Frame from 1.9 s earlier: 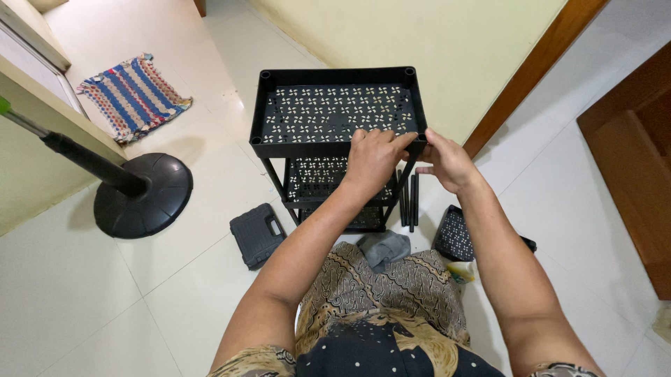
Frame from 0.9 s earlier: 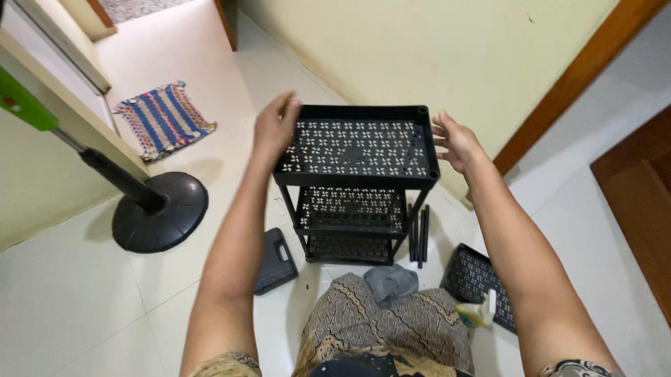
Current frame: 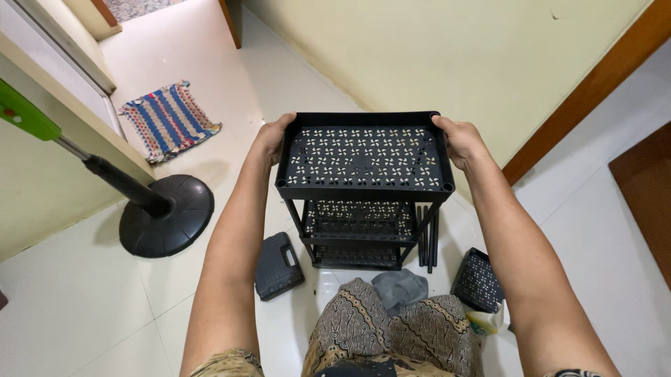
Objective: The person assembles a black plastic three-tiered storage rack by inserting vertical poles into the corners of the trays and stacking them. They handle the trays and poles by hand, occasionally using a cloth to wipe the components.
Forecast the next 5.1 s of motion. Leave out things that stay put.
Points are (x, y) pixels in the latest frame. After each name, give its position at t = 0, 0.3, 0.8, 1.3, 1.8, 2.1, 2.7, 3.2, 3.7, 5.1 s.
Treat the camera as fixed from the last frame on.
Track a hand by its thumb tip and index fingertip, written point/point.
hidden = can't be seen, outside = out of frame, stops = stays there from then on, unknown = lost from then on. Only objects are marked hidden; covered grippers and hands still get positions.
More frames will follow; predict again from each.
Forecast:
left hand: (293, 113)/(301, 125) (295, 114)/(300, 124) (289, 112)/(301, 124) (287, 123)/(296, 118) (298, 136)/(301, 126) (299, 137)/(303, 126) (301, 138)/(305, 134) (298, 122)/(305, 129) (331, 121)/(319, 91) (430, 127)/(427, 127)
right hand: (434, 116)/(429, 127) (435, 118)/(430, 123) (439, 116)/(428, 123) (436, 119)/(429, 127) (427, 114)/(430, 96) (341, 131)/(319, 101) (325, 119)/(296, 119) (344, 118)/(307, 98) (443, 146)/(439, 135) (411, 145)/(424, 110)

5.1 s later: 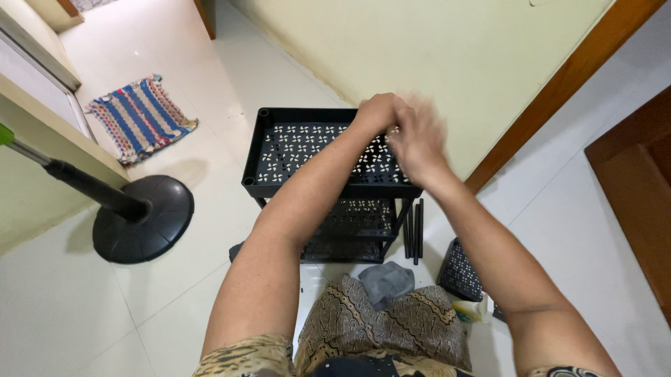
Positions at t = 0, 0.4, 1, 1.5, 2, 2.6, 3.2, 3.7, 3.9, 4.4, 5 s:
black plastic tiered rack: (335, 186) (343, 186) (336, 176) (333, 177) (338, 182) (335, 182) (340, 187) (338, 181) (337, 181) (347, 183) (352, 180)
left hand: (406, 115)/(403, 115) (409, 112)/(404, 89) (418, 187)/(427, 157) (416, 184)/(425, 158) (410, 192)/(422, 157) (411, 192)/(391, 156) (241, 170)/(261, 173) (260, 164)/(280, 167) (264, 174)/(279, 166) (282, 185)/(291, 184) (262, 194)/(282, 181)
right hand: (386, 134)/(397, 98) (438, 122)/(448, 102) (403, 185)/(398, 190) (399, 188)/(398, 198) (442, 152)/(443, 144) (386, 126)/(407, 86) (408, 121)/(434, 91) (324, 162)/(321, 142) (252, 157)/(244, 142) (233, 189)/(225, 156) (444, 135)/(458, 116)

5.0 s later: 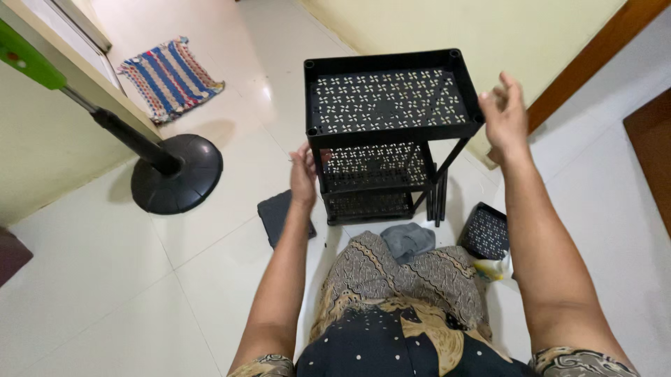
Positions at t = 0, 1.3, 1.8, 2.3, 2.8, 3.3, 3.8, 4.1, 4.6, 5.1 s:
black plastic tiered rack: (383, 139) (381, 125) (383, 118) (368, 122) (369, 108) stops
black plastic pole: (443, 197) (443, 197) (443, 197) (443, 197) (443, 197) (443, 197) (445, 176) (450, 171) (456, 166) (361, 121)
left hand: (294, 151)/(311, 140) (344, 152)/(328, 131) (315, 113)/(312, 101) (318, 159)/(302, 148) (391, 214)/(387, 212) (410, 214)/(412, 213) (411, 211)/(413, 211) (416, 199)/(418, 198) (439, 183)/(440, 172) (333, 158)/(334, 139)
right hand: (483, 92)/(499, 73) (456, 73)/(483, 61) (376, 137)/(392, 104) (433, 135)/(438, 115) (454, 209)/(451, 207) (434, 218)/(439, 221) (425, 225)/(436, 218) (432, 207)/(441, 201) (472, 155)/(466, 160) (354, 132)/(351, 121)

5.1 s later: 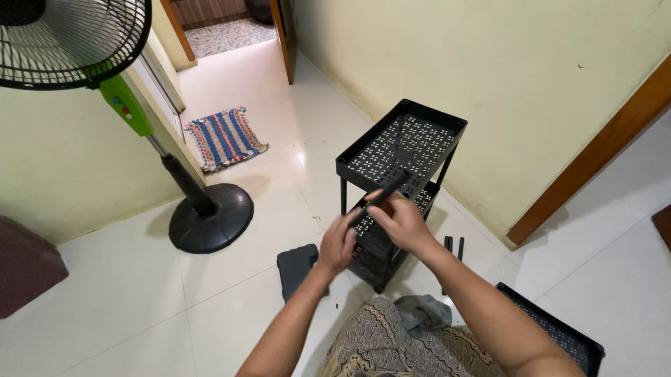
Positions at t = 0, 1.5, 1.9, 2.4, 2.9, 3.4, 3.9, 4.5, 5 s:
black plastic tiered rack: (396, 186) (398, 197) (399, 200) (398, 196) (396, 196) (390, 192) (386, 180) (382, 176) (382, 176)
black plastic pole: (377, 199) (351, 120) (353, 124) (352, 121) (336, 122) stops
black plastic pole: (461, 249) (461, 249) (461, 249) (461, 249) (461, 249) (461, 249) (461, 249) (461, 249) (467, 262)
left hand: (353, 228)/(356, 211) (350, 175)/(350, 164) (352, 178)/(351, 168) (352, 176)/(349, 165) (335, 188)/(327, 174) (395, 264)/(388, 247) (355, 241)/(350, 233) (395, 289)/(390, 281) (406, 296)/(403, 290)
right hand: (373, 207)/(372, 197) (341, 110)/(343, 124) (346, 115)/(347, 125) (344, 116)/(350, 133) (354, 145)/(367, 117) (464, 218)/(465, 212) (460, 269)/(457, 265) (462, 295)/(461, 297) (457, 297)/(464, 296)

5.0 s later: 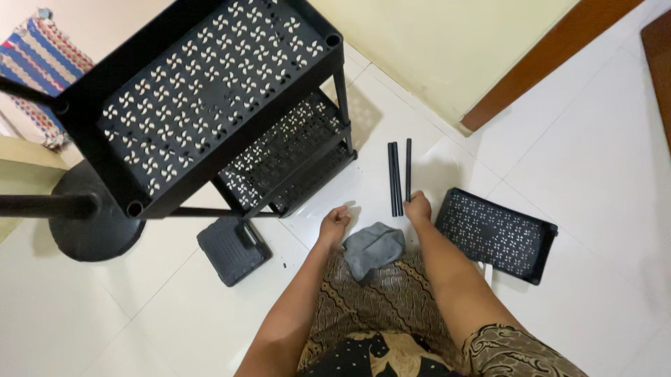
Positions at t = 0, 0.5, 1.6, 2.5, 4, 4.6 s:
black plastic pole: (408, 171) (403, 175) (376, 205) (303, 317) outside (260, 356)
gray cloth: (373, 248) (373, 248) (373, 248) (373, 247) (397, 211) (353, 239)
left hand: (350, 215)/(347, 207) (353, 216)/(350, 208) (364, 209)/(358, 180) (321, 243)/(333, 238) (350, 263)/(364, 245) (318, 217)/(342, 210)
right hand: (404, 199)/(411, 194) (399, 208)/(406, 204) (414, 200)/(407, 197) (371, 259)/(377, 254) (384, 236)/(385, 207) (360, 273)/(344, 254)

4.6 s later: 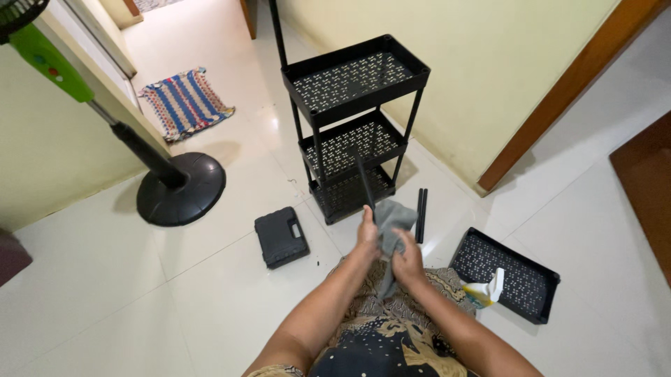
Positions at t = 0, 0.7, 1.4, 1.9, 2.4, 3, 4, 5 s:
black plastic tiered rack: (354, 128) (354, 128) (358, 131) (356, 131) (354, 129) (343, 136) (344, 128) (344, 128)
black plastic pole: (366, 188) (388, 149) (329, 45) (313, 54) (272, 50) stops
black plastic pole: (424, 216) (424, 216) (424, 216) (424, 216) (424, 216) (424, 216) (424, 216) (440, 200)
gray cloth: (394, 225) (386, 284) stops
left hand: (370, 206)/(387, 209) (361, 180)/(363, 165) (322, 105)/(324, 92) (320, 115)/(318, 105) (319, 116)/(314, 112) (292, 136)/(264, 133) (416, 221)/(419, 218) (416, 214)/(420, 210)
right hand: (397, 249)/(388, 229) (367, 173)/(367, 161) (324, 78)/(324, 75) (316, 93)/(318, 89) (337, 95)/(334, 85) (444, 173)/(440, 166) (423, 235)/(425, 239) (443, 219)/(442, 217)

